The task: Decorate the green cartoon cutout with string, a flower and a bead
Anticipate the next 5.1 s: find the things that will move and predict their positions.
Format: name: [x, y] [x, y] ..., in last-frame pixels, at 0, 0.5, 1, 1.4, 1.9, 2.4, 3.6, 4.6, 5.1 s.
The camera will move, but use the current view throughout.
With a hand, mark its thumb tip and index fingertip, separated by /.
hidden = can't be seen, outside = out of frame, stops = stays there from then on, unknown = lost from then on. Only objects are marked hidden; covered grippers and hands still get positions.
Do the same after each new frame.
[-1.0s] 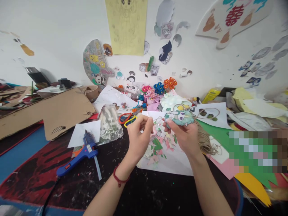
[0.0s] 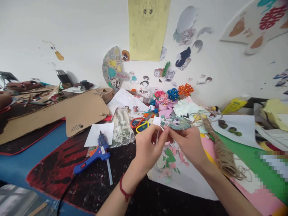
green cartoon cutout: [177, 122] [174, 130] [171, 133] [173, 132] [172, 133] [171, 133] [173, 136] stops
white string: [158, 136] [147, 160] [155, 166] [159, 168] [159, 168] [161, 169] [166, 173] stops
piece of brown twine: hidden [188, 121] [186, 119] [188, 118] [187, 116] [184, 114] [185, 116] stops
left hand: [167, 130]/[164, 136] [158, 138]/[158, 142] [160, 139]/[160, 144] [160, 140]/[160, 146] [160, 140]/[159, 145] [160, 142]/[161, 146] [162, 144]/[162, 148] stops
right hand: [164, 127]/[168, 136] [165, 136]/[167, 145] [163, 141]/[169, 151] [164, 140]/[170, 150] [165, 140]/[171, 150] [165, 141]/[174, 154] [166, 143]/[177, 157] stops

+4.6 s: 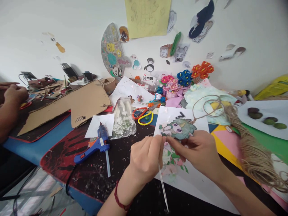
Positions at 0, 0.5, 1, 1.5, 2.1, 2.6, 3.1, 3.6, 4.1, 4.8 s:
green cartoon cutout: [178, 128] [179, 128] [177, 132] [181, 123] [182, 118] [180, 119] [176, 123] [181, 118] [177, 122] [170, 127]
white string: [162, 179] [163, 177] [161, 176] [154, 175] [147, 153] [146, 145] [146, 145] [146, 145] hidden hidden
piece of brown twine: [200, 102] [200, 102] [197, 108] [201, 95] [193, 93] [191, 95] [191, 94] [191, 94] [185, 103] [178, 116]
left hand: [162, 139]/[163, 146] [163, 138]/[163, 144] [163, 138]/[164, 145] [157, 136]/[159, 142] [148, 128]/[147, 131] [137, 133]/[147, 123] [170, 139]/[164, 144] [139, 124]/[141, 129] [161, 134]/[160, 129] [163, 136]/[161, 138]
right hand: [167, 138]/[183, 158] [167, 137]/[184, 158] [168, 138]/[180, 152] [171, 134]/[191, 152] [179, 132]/[190, 140] [178, 134]/[185, 141] [172, 140]/[181, 146] [178, 132]/[186, 140] [176, 137]/[177, 140] [168, 141]/[177, 149]

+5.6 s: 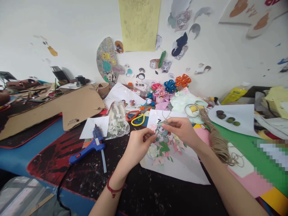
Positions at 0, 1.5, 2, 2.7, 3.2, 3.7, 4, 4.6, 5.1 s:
green cartoon cutout: [162, 130] [194, 105] [205, 103] [284, 99] [248, 98] [187, 104] [155, 119] [131, 140] [135, 139]
piece of brown twine: [166, 113] [216, 95] [226, 97] outside [286, 95] [206, 89] [145, 115] [137, 129] [141, 130]
left hand: [156, 136]/[156, 138] [146, 129]/[147, 131] [157, 136]/[159, 135] [165, 138]/[164, 141] [156, 117]/[156, 117] [151, 109]/[149, 113] [144, 117]/[143, 119] [132, 114]/[135, 118] [141, 118]/[141, 120]
right hand: [162, 127]/[165, 129] [198, 103]/[200, 105] [207, 104]/[212, 106] [274, 110]/outside [247, 103]/[255, 105] [193, 104]/[194, 106] [161, 113]/[162, 116] [136, 130]/[141, 137] [143, 133]/[142, 139]

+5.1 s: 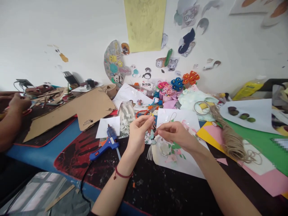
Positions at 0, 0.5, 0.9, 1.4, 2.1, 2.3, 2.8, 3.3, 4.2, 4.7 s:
piece of brown twine: [155, 128] [166, 122] [167, 124] [204, 105] [211, 108] [203, 108] [191, 116] [189, 120] [187, 117] [187, 119]
left hand: [155, 117]/[154, 119] [156, 120]/[163, 124] [162, 126]/[160, 129] [168, 125]/[162, 134] [167, 121]/[167, 124] [177, 115]/[178, 117] [186, 122]/[186, 120] [185, 123]/[180, 126] [177, 116]/[177, 125] [179, 117]/[177, 130]
right hand: [158, 132]/[156, 137] [169, 122]/[167, 129] [169, 123]/[168, 129] [207, 103]/[205, 107] [214, 104]/[209, 107] [203, 109]/[197, 112] [194, 114]/[189, 117] [192, 115]/[187, 118] [198, 115]/[195, 114] [200, 116]/[197, 116]

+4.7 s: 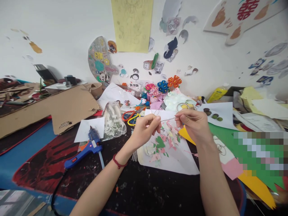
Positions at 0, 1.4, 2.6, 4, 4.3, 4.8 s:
piece of brown twine: [169, 119] [172, 117] [176, 124] [168, 126] [169, 124] [170, 122]
left hand: [161, 117]/[160, 130] [164, 122]/[161, 121] [172, 131]/[175, 128] [167, 134]/[159, 135] [172, 132]/[166, 134] [168, 129]/[166, 133]
right hand: [179, 116]/[177, 116] [181, 114]/[180, 117] [176, 116]/[174, 118] [171, 117]/[171, 119] [173, 116]/[173, 119] [176, 114]/[176, 117]

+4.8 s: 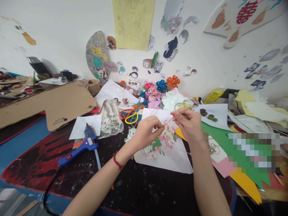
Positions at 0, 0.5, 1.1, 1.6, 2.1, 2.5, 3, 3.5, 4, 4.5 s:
piece of brown twine: [168, 121] [167, 122] [153, 107] [151, 107] [152, 113] [151, 116] [153, 116] stops
left hand: [165, 127]/[163, 131] [164, 129]/[155, 133] [156, 117]/[150, 118] [148, 108]/[148, 102] [150, 108]/[151, 107] [148, 108]/[149, 110] [146, 105]/[147, 106] [148, 107]/[146, 111] [149, 108]/[148, 110] [149, 109]/[149, 110]
right hand: [174, 112]/[174, 116] [171, 114]/[171, 118] [153, 98]/[158, 105] [156, 112]/[162, 116] [153, 121]/[161, 124] [152, 117]/[153, 118] [149, 111]/[153, 115] stops

